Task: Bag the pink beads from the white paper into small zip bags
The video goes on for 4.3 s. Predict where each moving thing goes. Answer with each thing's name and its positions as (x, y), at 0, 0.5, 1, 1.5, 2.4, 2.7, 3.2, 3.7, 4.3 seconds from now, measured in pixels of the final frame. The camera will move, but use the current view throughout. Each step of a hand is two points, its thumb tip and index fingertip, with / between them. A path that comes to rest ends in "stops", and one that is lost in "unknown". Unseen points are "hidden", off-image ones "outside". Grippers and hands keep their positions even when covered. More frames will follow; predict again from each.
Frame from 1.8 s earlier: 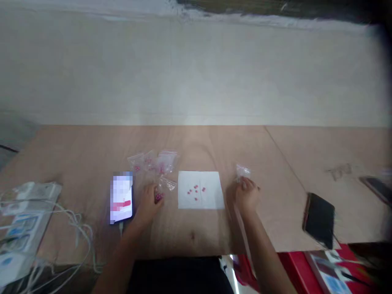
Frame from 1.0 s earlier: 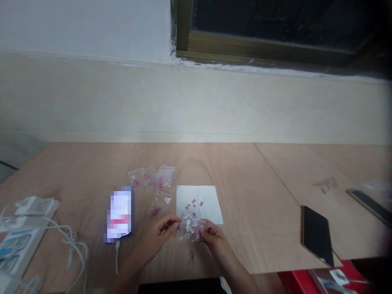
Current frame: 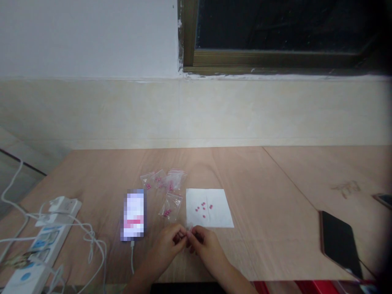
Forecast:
small clear zip bag: (187, 236) (192, 243) (252, 200) (257, 202) stops
small clear zip bag: (171, 207) (171, 207) (172, 207) (184, 227) (186, 225) (185, 227) (184, 223) (185, 222) (189, 219)
left hand: (187, 239)/(188, 243) (186, 241)/(190, 244) (171, 213)/(169, 204) (184, 233)/(187, 219) (185, 222)/(187, 226) (183, 226)/(188, 232) (181, 223)/(183, 224) (179, 225)/(179, 216) (188, 228)/(187, 207)
right hand: (185, 231)/(188, 244) (197, 242)/(195, 235) (255, 189)/(266, 190) (190, 222)/(190, 229) (182, 218)/(183, 226) (186, 225)/(184, 231) (188, 220)/(190, 226) (194, 223)/(197, 224) (199, 214)/(202, 213)

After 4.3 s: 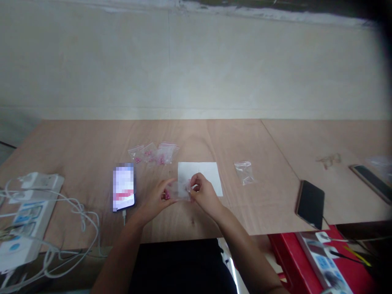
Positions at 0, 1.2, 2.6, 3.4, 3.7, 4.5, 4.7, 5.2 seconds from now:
small clear zip bag: (178, 191) (188, 181) (189, 175) (189, 175) (190, 175) (192, 175) (192, 175) (193, 172)
left hand: (177, 200)/(177, 181) (181, 190)/(179, 176) (182, 182)/(181, 174) (184, 182)/(183, 171) (185, 182)/(183, 171) (185, 183)/(184, 172) (185, 182)/(184, 172) (188, 178)/(187, 170)
right hand: (188, 188)/(192, 186) (197, 185)/(196, 187) (199, 182)/(200, 186) (199, 180)/(201, 186) (200, 180)/(201, 185) (199, 182)/(200, 186) stops

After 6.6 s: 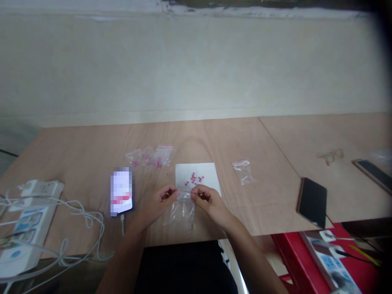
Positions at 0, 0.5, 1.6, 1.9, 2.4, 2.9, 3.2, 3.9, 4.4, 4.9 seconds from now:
small clear zip bag: (183, 208) (184, 213) (186, 211) (191, 204) (192, 206) (237, 172) (238, 169) (241, 169) (237, 166) (243, 173)
small clear zip bag: (147, 156) (147, 156) (147, 156) (147, 156) (147, 156) (144, 157) (144, 156) (146, 156) (145, 151) (183, 185)
left hand: (178, 193)/(179, 196) (183, 194)/(183, 200) (182, 196)/(183, 202) (180, 191)/(181, 197) (181, 199)/(179, 206) (146, 157)/(149, 155) unknown
right hand: (191, 195)/(193, 201) (183, 191)/(185, 196) (184, 194)/(188, 199) (187, 186)/(190, 191) (194, 191)/(198, 198) (244, 161)/(242, 163) (247, 161)/(251, 160) (242, 172)/(246, 166) (232, 165)/(234, 160) (172, 199)/(171, 197)

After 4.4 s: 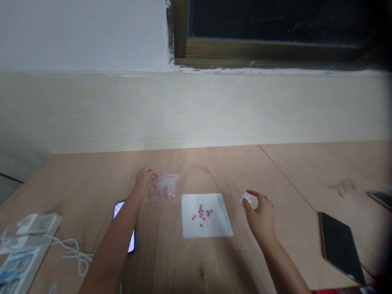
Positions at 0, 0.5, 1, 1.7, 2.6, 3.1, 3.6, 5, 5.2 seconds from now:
small clear zip bag: (251, 200) (259, 207) stops
small clear zip bag: (152, 179) (191, 224) (185, 261) (190, 245) (188, 243) (192, 240) (204, 231) stops
left hand: (157, 178)/(158, 178) (188, 225)/(183, 229) (192, 248)/(186, 258) (184, 256)/(176, 258) (181, 249)/(189, 239) (186, 241)/(186, 234) (123, 207)/(122, 201) (127, 255)/(131, 246) (127, 259)/(132, 248)
right hand: (245, 199)/(246, 193) (185, 242)/(184, 239) (184, 261)/(185, 278) (200, 242)/(200, 252) (195, 240)/(197, 246) (200, 234)/(202, 242) (209, 234)/(213, 244) (212, 229)/(215, 237) (212, 232)/(216, 241)

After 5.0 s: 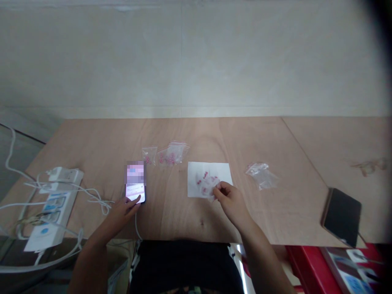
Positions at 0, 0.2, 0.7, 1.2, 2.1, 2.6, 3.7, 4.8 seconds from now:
small clear zip bag: (208, 189) (208, 190) (210, 192) (204, 190) (193, 187) (191, 187) (196, 179) (197, 181)
left hand: (138, 204)/(141, 198) (138, 206)/(142, 200) (137, 207)/(142, 198) (153, 188)/(153, 175) (192, 194)/(191, 181) (190, 191)/(187, 179) (190, 187)/(188, 174) (192, 188)/(187, 175)
right hand: (214, 189)/(216, 196) (214, 192)/(217, 199) (215, 194)/(218, 200) (208, 189)/(211, 196) (203, 190)/(205, 193) (201, 197)/(200, 189) (208, 183)/(209, 188) (211, 181)/(211, 179)

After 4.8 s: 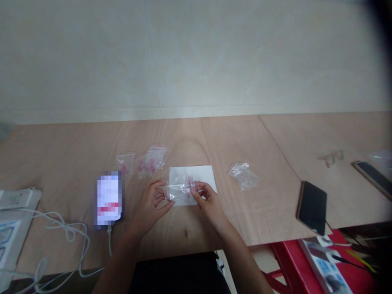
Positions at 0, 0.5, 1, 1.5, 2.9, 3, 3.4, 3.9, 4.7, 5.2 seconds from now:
small clear zip bag: (178, 191) (184, 208) (175, 221) (174, 237) (207, 194) (222, 183) (232, 176) (221, 176) stops
small clear zip bag: (157, 159) (157, 159) (157, 159) (157, 159) (157, 159) (157, 159) (157, 159) (157, 159) (164, 163) (178, 183)
left hand: (172, 201)/(166, 186) (164, 216)/(156, 198) (169, 201)/(171, 206) (176, 213)/(177, 217) (169, 197)/(171, 193) (162, 188)/(164, 181) (154, 172)/(157, 161) (148, 171)/(156, 161) (154, 176)/(163, 165) (157, 191)/(158, 174)
right hand: (192, 191)/(193, 188) (192, 194)/(191, 195) (183, 199)/(185, 203) (177, 213)/(179, 214) (220, 177)/(216, 175) (236, 169)/(231, 169) (244, 167)/(249, 165) (230, 166)/(235, 159) (161, 165)/(159, 169) (172, 179)/(171, 182)

